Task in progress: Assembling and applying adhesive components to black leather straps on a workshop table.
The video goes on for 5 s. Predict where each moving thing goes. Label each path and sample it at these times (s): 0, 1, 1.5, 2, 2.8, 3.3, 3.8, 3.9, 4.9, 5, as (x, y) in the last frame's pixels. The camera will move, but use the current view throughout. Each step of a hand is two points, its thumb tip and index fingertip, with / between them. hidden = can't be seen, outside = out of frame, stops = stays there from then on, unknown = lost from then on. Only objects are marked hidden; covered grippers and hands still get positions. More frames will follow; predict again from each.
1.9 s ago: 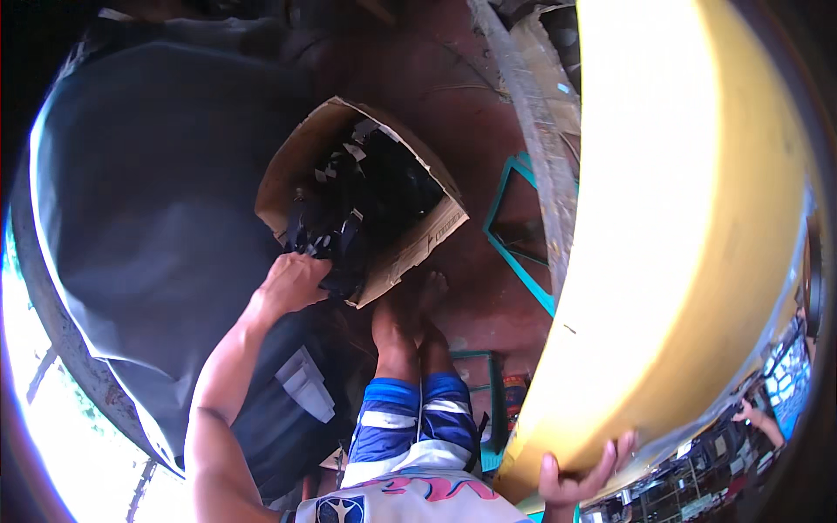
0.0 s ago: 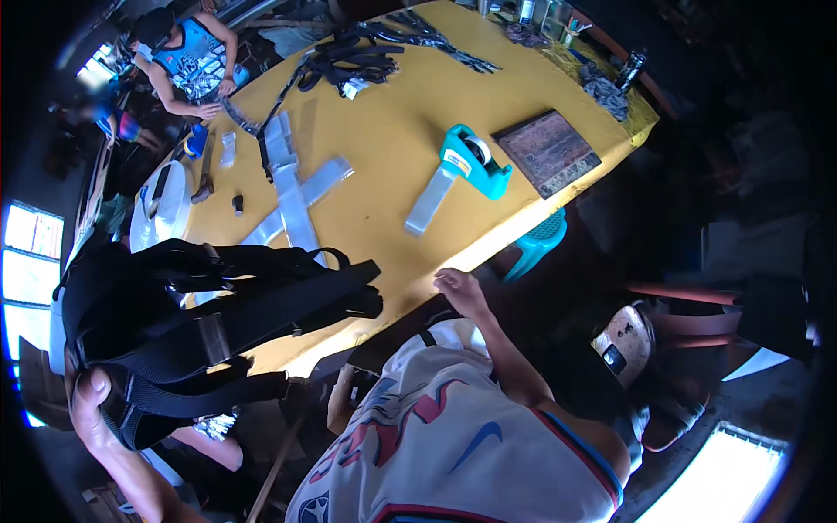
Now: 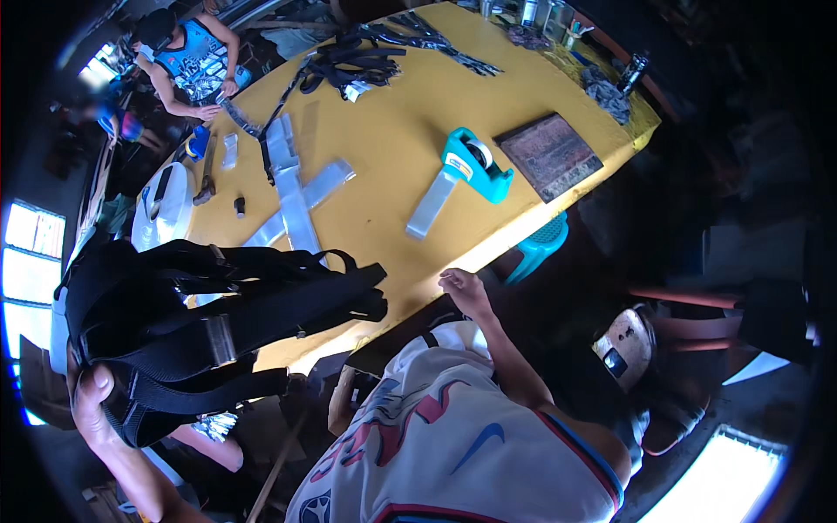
bundle of black suspenders: (199, 320) (136, 367) (143, 407) (256, 106) (404, 113) (399, 135) (407, 126) (395, 124) (418, 126) (417, 128)
left hand: (170, 386)/(133, 312) (197, 374)/(163, 364) (126, 453)/(113, 422) (210, 106)/(219, 94) (391, 139)/(389, 143) (380, 178)/(375, 182) (390, 167)/(386, 169) (382, 159)/(382, 164) (410, 156)/(397, 152) (405, 158)/(390, 153)
right hand: (440, 280)/(441, 274) (380, 270)/(380, 269) (379, 285)/(381, 283) (427, 295)/(423, 290) (356, 174)/(363, 178) (355, 189)/(349, 196) (373, 175)/(373, 180) (389, 166)/(396, 164) (429, 8)/(427, 7) outside

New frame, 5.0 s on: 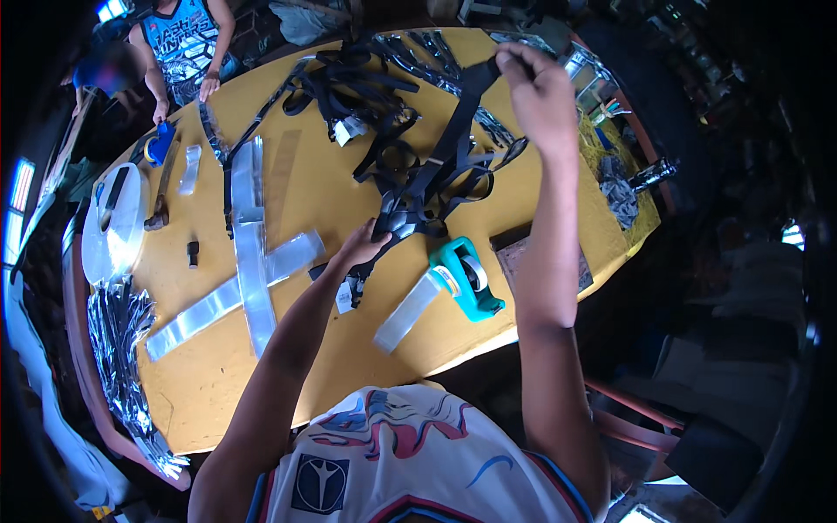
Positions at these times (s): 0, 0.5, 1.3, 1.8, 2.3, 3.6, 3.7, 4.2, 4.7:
bundle of black suspenders: (412, 203) (406, 201) (395, 214) stops
black Y-shaped suspender: (458, 124) (425, 17) (384, 359) (162, 496) (120, 465) (147, 457) (148, 456) (132, 435) (123, 437)
left hand: (390, 235)/(374, 218) (384, 244)/(366, 227) (358, 355)/(261, 201) (139, 464)/(191, 454) (136, 505)/(140, 503) (112, 481)/(85, 431) (112, 484)/(84, 433) (103, 461)/(77, 420) (98, 465)/(74, 425)

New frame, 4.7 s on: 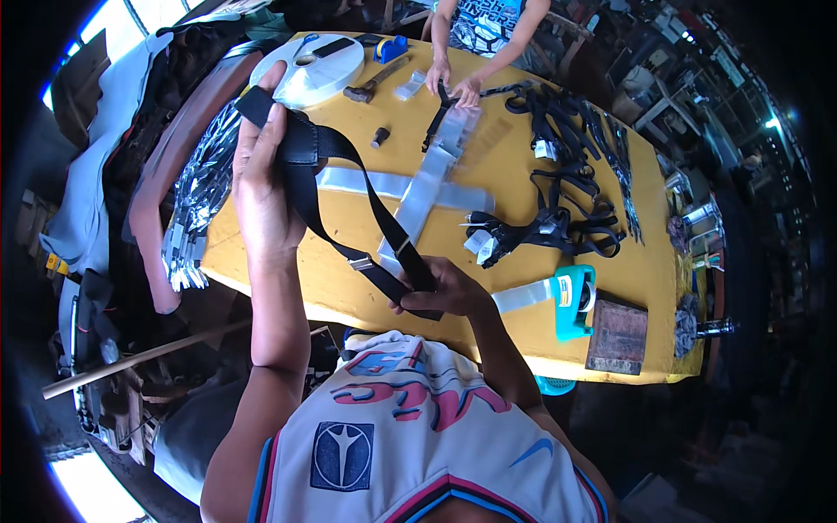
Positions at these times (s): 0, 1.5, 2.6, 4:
black Y-shaped suspender: (301, 144) (310, 252) (297, 245) (295, 248)
left hand: (277, 110)/(284, 74) (238, 233)/(239, 212) (302, 255)/(293, 233) unknown
right hand: (402, 301)/(399, 285) (459, 337)/(462, 332) (453, 325)/(466, 317) (405, 238)/(407, 237)

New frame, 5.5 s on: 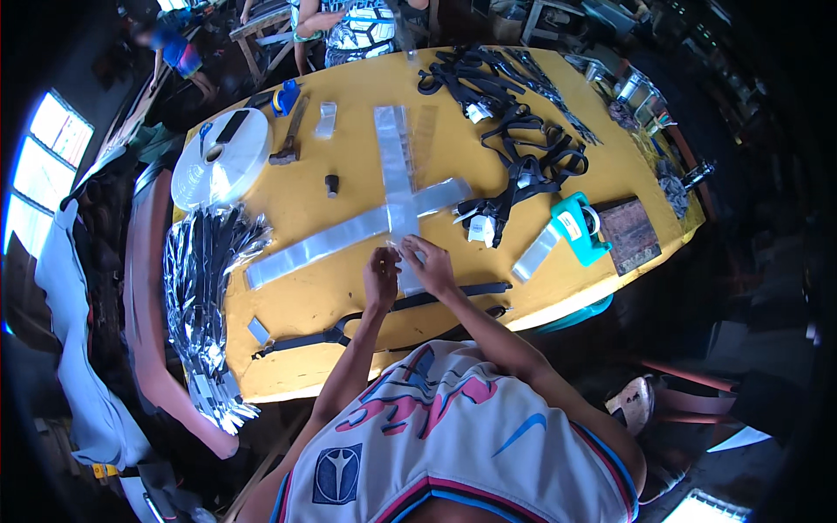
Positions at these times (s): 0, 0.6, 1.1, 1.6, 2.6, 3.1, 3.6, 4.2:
long clear plastic sleeve: (403, 235) (353, 294) (346, 308) (396, 318) (584, 354) (566, 355) (547, 335) (533, 336)
left hand: (392, 249)/(395, 255) (344, 298)/(353, 312) (335, 348)/(346, 354) (113, 267)/(113, 253) (586, 351)/(587, 342) (561, 347)/(564, 346) (544, 332)/(540, 331) (528, 333)/(530, 329)
right hand: (404, 249)/(407, 239) (362, 270)/(359, 274) (359, 252)/(354, 252) (442, 201)/(436, 194) (585, 360)/(576, 360) (576, 355)/(568, 360) (557, 341)/(548, 337) (536, 340)/(529, 341)

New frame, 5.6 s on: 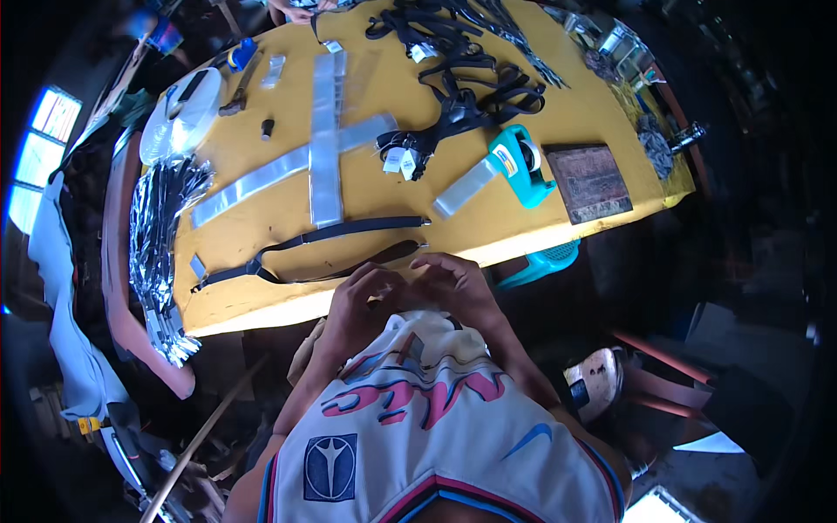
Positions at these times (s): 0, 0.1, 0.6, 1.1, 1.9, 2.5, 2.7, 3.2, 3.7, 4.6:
long clear plastic sleeve: (408, 288) (399, 292) (401, 289) (460, 247) (449, 227) (423, 237) (440, 233) (497, 233) (461, 217) (397, 224)
left hand: (399, 290)/(400, 285) (390, 296)/(391, 292) (391, 282)/(385, 271) (439, 232)/(439, 228) (439, 232)/(433, 218) (416, 222)/(406, 226) (432, 215)/(432, 207) (425, 234)/(416, 222) (390, 201)/(394, 205) (367, 222)/(365, 223)
right hand: (415, 293)/(413, 267) (406, 301)/(404, 275) (409, 283)/(409, 251) (454, 238)/(458, 196) (441, 230)/(449, 198) (437, 230)/(438, 204) (446, 223)/(448, 197) (506, 203)/(515, 183) (467, 196)/(472, 174) (389, 214)/(390, 189)

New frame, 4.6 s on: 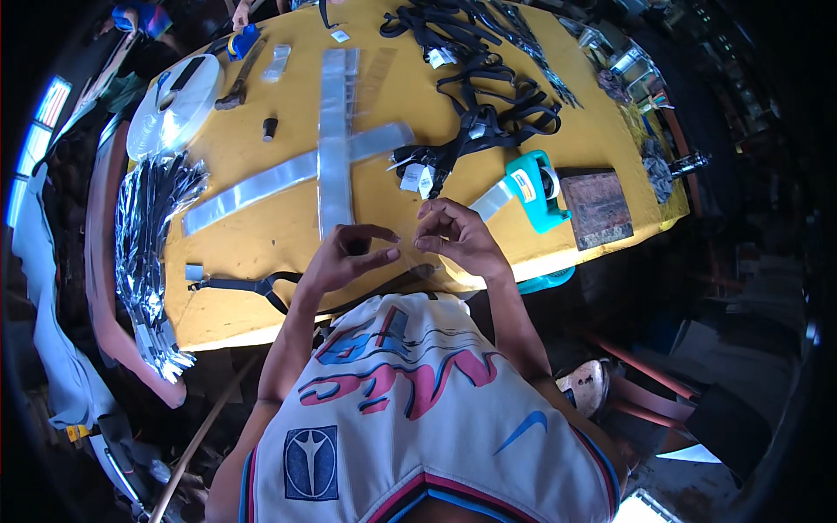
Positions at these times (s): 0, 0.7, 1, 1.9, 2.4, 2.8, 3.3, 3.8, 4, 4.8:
long clear plastic sleeve: (425, 255) (417, 253) (413, 256) (408, 261) (414, 262) (415, 266) (414, 269) (415, 272) (413, 273) (408, 268)
left hand: (394, 252)/(388, 249) (357, 223)/(369, 228) (365, 237)/(362, 226) (376, 244)/(373, 230) (376, 247)/(377, 236) (371, 253)/(367, 258) (371, 255)/(367, 261) (371, 259)/(367, 263) stops
right hand: (419, 245)/(419, 216) (411, 252)/(408, 218) (416, 262)/(409, 225) (400, 252)/(399, 243) (401, 247)/(396, 233) (398, 258)/(391, 237) (393, 263)/(379, 234) (389, 272)/(370, 237) (386, 272)/(371, 228) (403, 260)/(392, 225)

